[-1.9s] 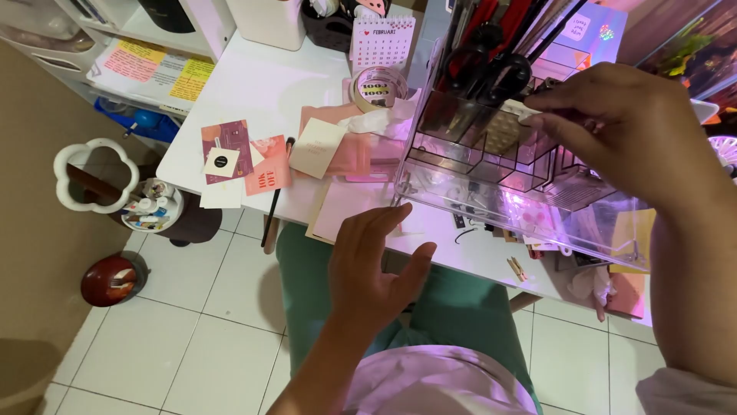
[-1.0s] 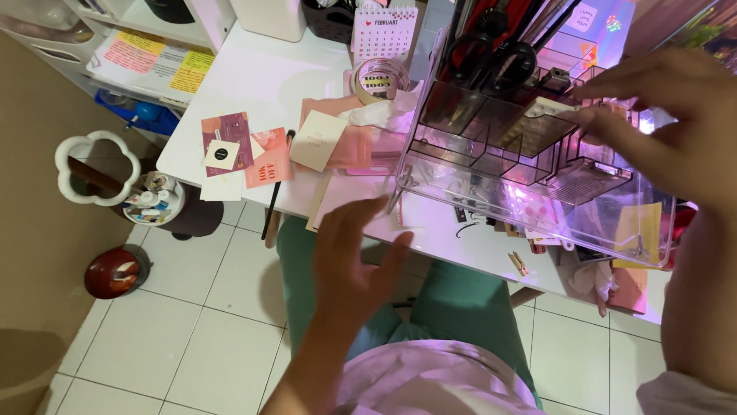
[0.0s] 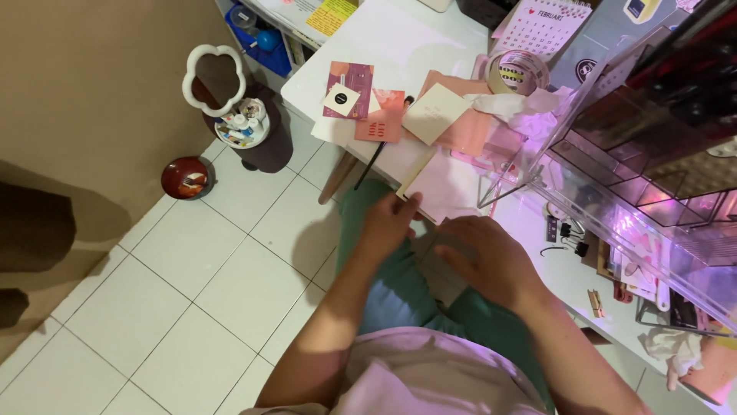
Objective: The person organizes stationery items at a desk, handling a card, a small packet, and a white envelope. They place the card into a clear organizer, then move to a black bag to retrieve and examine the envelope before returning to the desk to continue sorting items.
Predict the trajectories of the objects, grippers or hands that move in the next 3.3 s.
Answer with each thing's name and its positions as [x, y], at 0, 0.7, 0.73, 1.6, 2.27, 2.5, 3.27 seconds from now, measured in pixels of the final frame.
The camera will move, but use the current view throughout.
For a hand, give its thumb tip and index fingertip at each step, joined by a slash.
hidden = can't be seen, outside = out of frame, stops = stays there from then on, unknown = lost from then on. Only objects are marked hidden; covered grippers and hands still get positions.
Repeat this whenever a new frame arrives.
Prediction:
cream Omega card: [443, 188] [438, 241] [437, 242] [445, 264] [453, 271] [475, 274] [505, 238]
floral stamp card with black stripe: hidden [426, 227] [425, 226] [457, 294] [460, 317] [467, 307] [395, 244]
left hand: [419, 197]/[416, 208] [410, 259]/[413, 252] [408, 261]/[412, 253] [413, 268]/[414, 255] [438, 281]/[425, 263] [448, 309]/[433, 266] [379, 239]/[378, 217]
right hand: [440, 245]/[442, 229] [444, 256]/[471, 213] [446, 255]/[472, 217] [488, 296]/[491, 289] [467, 289]/[477, 244] [469, 290]/[485, 259] [514, 258]/[521, 242]

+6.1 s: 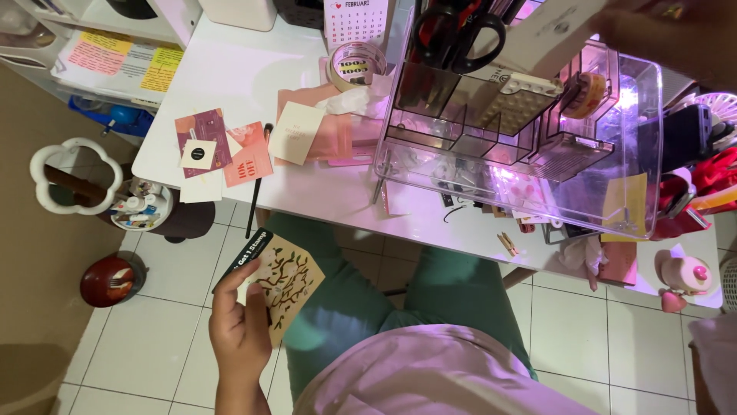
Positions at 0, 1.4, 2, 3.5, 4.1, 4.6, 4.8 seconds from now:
cream Omega card: [550, 32] [517, 74] [533, 65] stops
floral stamp card with black stripe: [276, 280] [279, 280] [392, 285] [509, 247] outside outside outside
left hand: [252, 288]/[255, 264] [252, 290]/[253, 265] [354, 278]/[361, 252] [463, 250]/[446, 220] [567, 134]/[533, 87] [564, 148]/[526, 106] [550, 152]/[513, 107]
right hand: [597, 28]/[588, 12] [553, 67]/[547, 63] [508, 252]/[487, 187] [549, 246]/[558, 243] outside outside/[638, 7] [596, 0]/[626, 14]

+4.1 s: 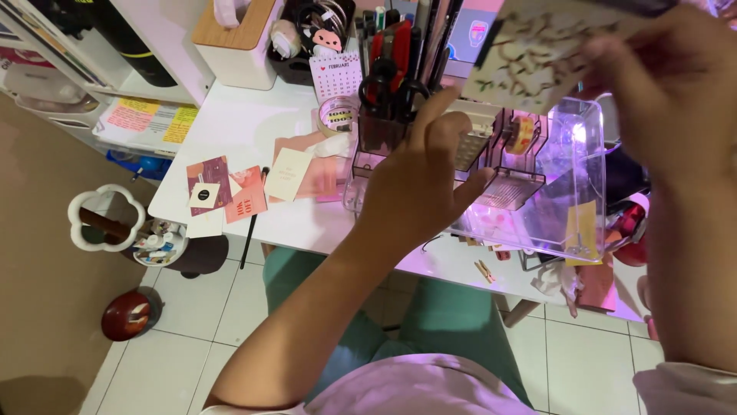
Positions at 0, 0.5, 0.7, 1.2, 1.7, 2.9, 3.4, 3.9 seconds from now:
floral stamp card with black stripe: [547, 52] [484, 57] [492, 55] [499, 59] [510, 56] [553, 47] [504, 52] [501, 59]
left hand: [490, 168]/[457, 131] [484, 180]/[450, 147] [474, 184]/[440, 148] [437, 170]/[392, 135] [436, 167]/[405, 129] [473, 66]/[423, 47] unknown
right hand: [595, 39]/[618, 46] [508, 55]/[539, 65] [508, 61]/[534, 70] [515, 64]/[523, 71] [538, 52]/[549, 49] [605, 32]/[592, 71] [537, 43]/[542, 36] [521, 58]/[527, 52]

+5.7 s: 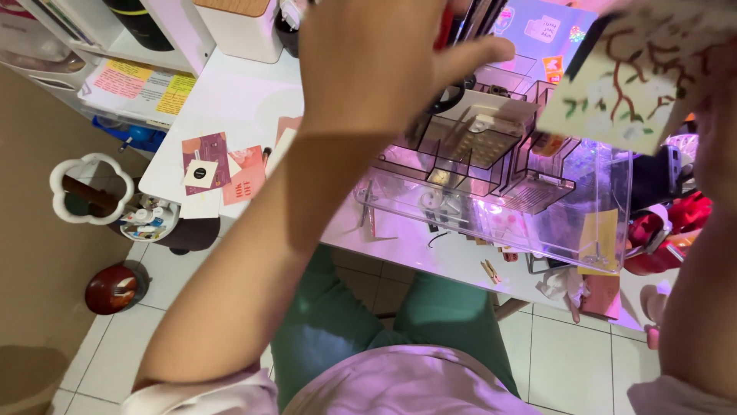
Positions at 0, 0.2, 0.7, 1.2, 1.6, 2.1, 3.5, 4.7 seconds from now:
floral stamp card with black stripe: [628, 83] [619, 178] [592, 89] [557, 77] [526, 95] [573, 52] [495, 90] hidden
right hand: [712, 137]/[687, 76] [659, 146]/[621, 144] [622, 97]/[619, 114] [612, 78]/[621, 53] [574, 91]/[578, 72] [625, 45]/[612, 55] [528, 109]/[515, 91] [293, 190]/[299, 182]

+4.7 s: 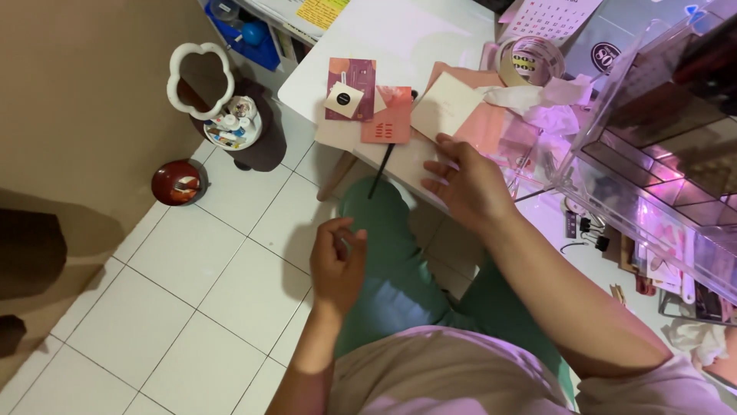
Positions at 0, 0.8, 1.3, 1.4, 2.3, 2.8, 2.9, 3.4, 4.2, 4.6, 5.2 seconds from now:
small clear zip packet with orange and yellow contents: hidden [539, 198] [539, 198] [551, 218] [576, 282] [586, 309] [588, 313] [582, 313] [576, 308] [536, 306] [314, 137]
cream card on pink envelope: [447, 107] [459, 116] stops
left hand: [360, 231]/[351, 224] [408, 148]/[396, 129] [420, 149]/[415, 144] [441, 154]/[433, 146] [512, 280]/[506, 282] [520, 297]/[512, 307] [520, 299]/[511, 310] [511, 294]/[501, 310] [516, 307]/[506, 312] [487, 308]/[477, 308] [333, 177]/[335, 187]
right hand: [445, 149]/[439, 141] [458, 197]/[463, 166] [495, 246]/[501, 239] [510, 234]/[529, 220] [548, 294]/[542, 288] [541, 304]/[538, 301] [543, 307]/[539, 304] [536, 310]/[532, 308] [542, 307]/[543, 307] [519, 286]/[519, 284] [385, 171]/[392, 175]

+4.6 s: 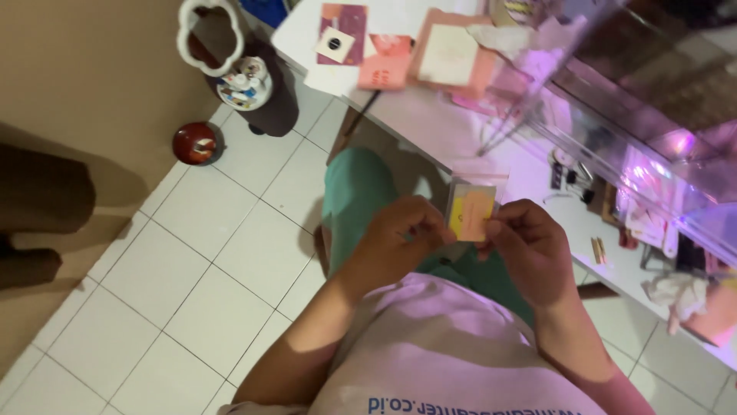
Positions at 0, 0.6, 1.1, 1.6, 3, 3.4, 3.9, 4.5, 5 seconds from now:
small clear zip packet with orange and yellow contents: [473, 209] [270, 40] outside hidden hidden hidden hidden hidden hidden
left hand: [451, 236]/[442, 236] [310, 106]/[312, 116] outside outside unknown
right hand: [493, 226]/[493, 225] [365, 107]/[372, 111] outside outside outside unknown

